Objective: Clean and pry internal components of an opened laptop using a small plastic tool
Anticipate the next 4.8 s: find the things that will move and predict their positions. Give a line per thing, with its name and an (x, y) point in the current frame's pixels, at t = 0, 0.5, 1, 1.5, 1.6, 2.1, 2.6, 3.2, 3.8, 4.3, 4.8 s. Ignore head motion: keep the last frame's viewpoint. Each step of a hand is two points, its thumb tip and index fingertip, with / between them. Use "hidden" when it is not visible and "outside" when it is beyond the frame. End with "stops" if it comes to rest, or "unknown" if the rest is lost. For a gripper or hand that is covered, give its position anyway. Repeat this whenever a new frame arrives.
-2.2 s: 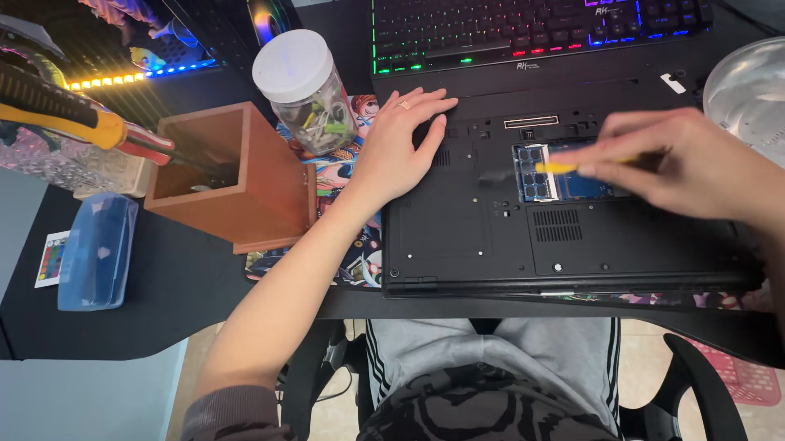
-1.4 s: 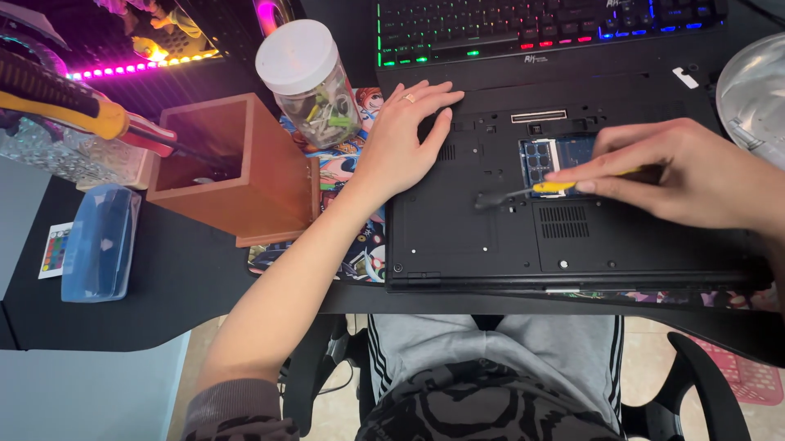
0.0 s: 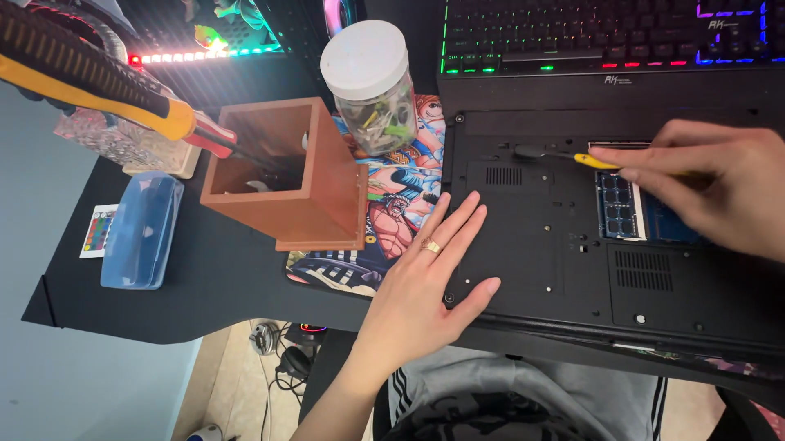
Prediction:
yellow and black toothbrush: (599, 163) (593, 104) (560, 121) (552, 121) (549, 125) (549, 124) (570, 130) (545, 149) (521, 153) (525, 177) (536, 174)
left hand: (494, 282)/(484, 209) (494, 282)/(483, 211) (493, 285)/(486, 212) (496, 284)/(488, 214) (497, 283)/(489, 213) (496, 285)/(488, 213) (496, 283)/(490, 214) (503, 292)/(504, 232) (510, 310)/(509, 242) (518, 324)/(511, 249) (515, 326)/(514, 277)
right hand: (628, 173)/(598, 148) (637, 137)/(574, 134) (620, 159)/(544, 146) (606, 161)/(536, 142) (600, 162)/(532, 146) (604, 163)/(536, 150) (629, 157)/(549, 135) (571, 164)/(532, 134) (542, 162)/(511, 147) (551, 185)/(511, 171) (559, 186)/(526, 172)

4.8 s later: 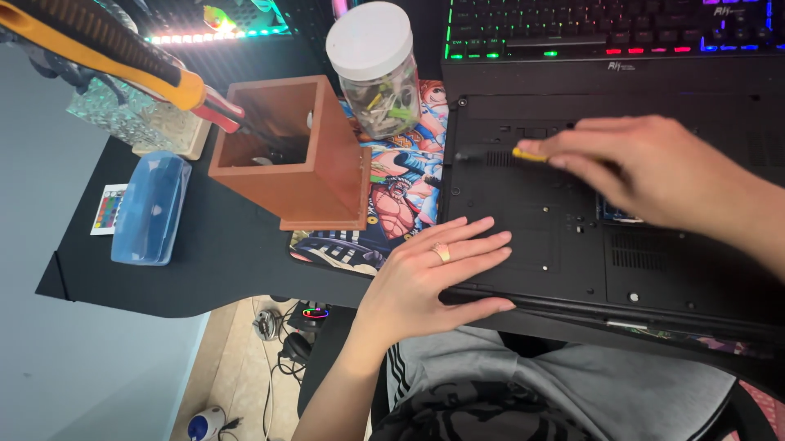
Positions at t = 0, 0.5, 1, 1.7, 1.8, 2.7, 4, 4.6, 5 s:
yellow and black toothbrush: (535, 156) (549, 173) (546, 207) (556, 219) (557, 216) (597, 240) (645, 235) (653, 259) (660, 238)
left hand: (510, 303)/(510, 254) (511, 301)/(509, 260) (510, 297)/(497, 278) (510, 298)/(494, 279) stops
right hand: (557, 167)/(525, 153) (575, 183)/(534, 163) (574, 218)/(529, 202) (587, 230)/(537, 208) (587, 230)/(540, 208) (627, 250)/(585, 231) (675, 243)/(631, 219) (680, 273)/(632, 247) (688, 253)/(658, 231)

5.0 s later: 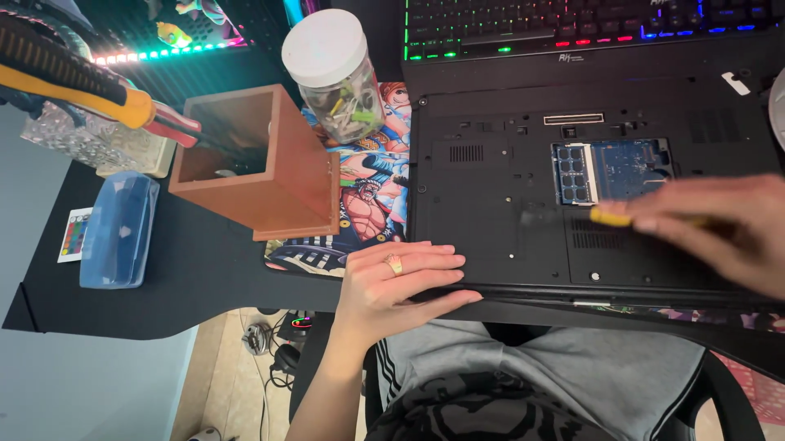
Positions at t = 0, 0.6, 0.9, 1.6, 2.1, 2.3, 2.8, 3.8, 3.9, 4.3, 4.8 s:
yellow and black toothbrush: (614, 219) (620, 254) (613, 263) (644, 232) (657, 231) (660, 254) (679, 261) (700, 287) (702, 275) (697, 307) (728, 320)
right hand: (641, 232)/(613, 213) (648, 266)/(599, 243) (641, 269)/(587, 252) (673, 242)/(624, 219) (689, 241)/(639, 218) (696, 257)/(644, 238) (710, 266)/(657, 247) (741, 287)/(686, 263) (742, 282)/(687, 256) (751, 310)/(691, 287) (748, 325)/(734, 318)

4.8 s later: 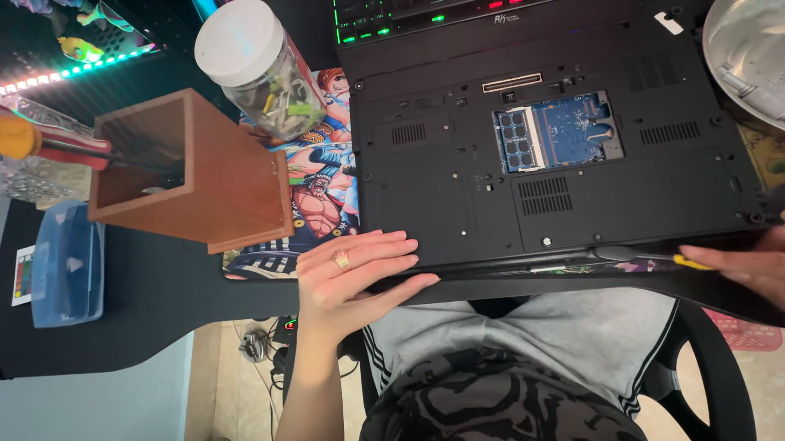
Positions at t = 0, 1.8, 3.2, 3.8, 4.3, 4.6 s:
yellow and black toothbrush: (694, 263) (744, 257) (739, 129) (727, 146) (723, 156) (721, 161)
right hand: (713, 266)/(700, 260) (755, 269)/(737, 244) (770, 146)/(743, 118) (761, 159)/(732, 128) (752, 174)/(722, 143) (748, 187)/(712, 155)

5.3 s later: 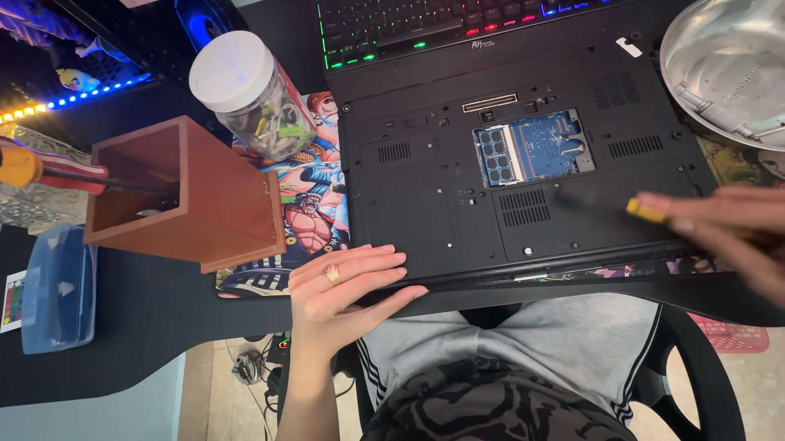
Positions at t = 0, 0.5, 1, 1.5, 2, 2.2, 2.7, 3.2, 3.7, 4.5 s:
yellow and black toothbrush: (650, 213) (688, 231) (717, 243) (749, 264) (750, 256) (745, 227) (699, 185) (702, 84) (697, 68) (648, 75)
right hand: (684, 234)/(642, 201) (730, 248)/(690, 221) (747, 264)/(714, 231) (773, 292)/(743, 253) (780, 272)/(754, 236) (777, 247)/(746, 209) (734, 198)/(698, 163) (726, 90)/(698, 70) (715, 72)/(698, 55) (666, 89)/(646, 68)

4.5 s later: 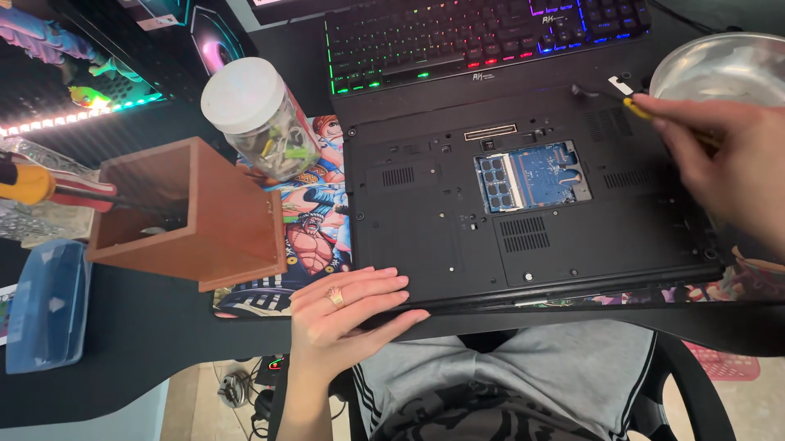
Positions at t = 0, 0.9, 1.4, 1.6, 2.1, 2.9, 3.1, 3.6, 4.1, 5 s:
yellow and black toothbrush: (639, 110) (594, 132) (565, 123) (542, 130) (522, 137) (500, 211) (498, 227) (474, 232) (443, 205) (415, 161)
left hand: (428, 307)/(405, 298) (427, 305)/(406, 298) (426, 305)/(404, 296) (427, 305)/(405, 297) (425, 305)/(403, 296) (423, 305)/(399, 296) (423, 306)/(400, 296) (367, 262)/(370, 279) (356, 261)/(368, 282) (356, 265)/(370, 282)
right hand: (656, 124)/(637, 104) (621, 149)/(593, 124) (583, 144)/(556, 123) (565, 148)/(533, 126) (543, 155)/(513, 136) (528, 214)/(490, 200) (524, 231)/(482, 218) (502, 245)/(460, 228) (467, 217)/(432, 203) (435, 168)/(406, 155)

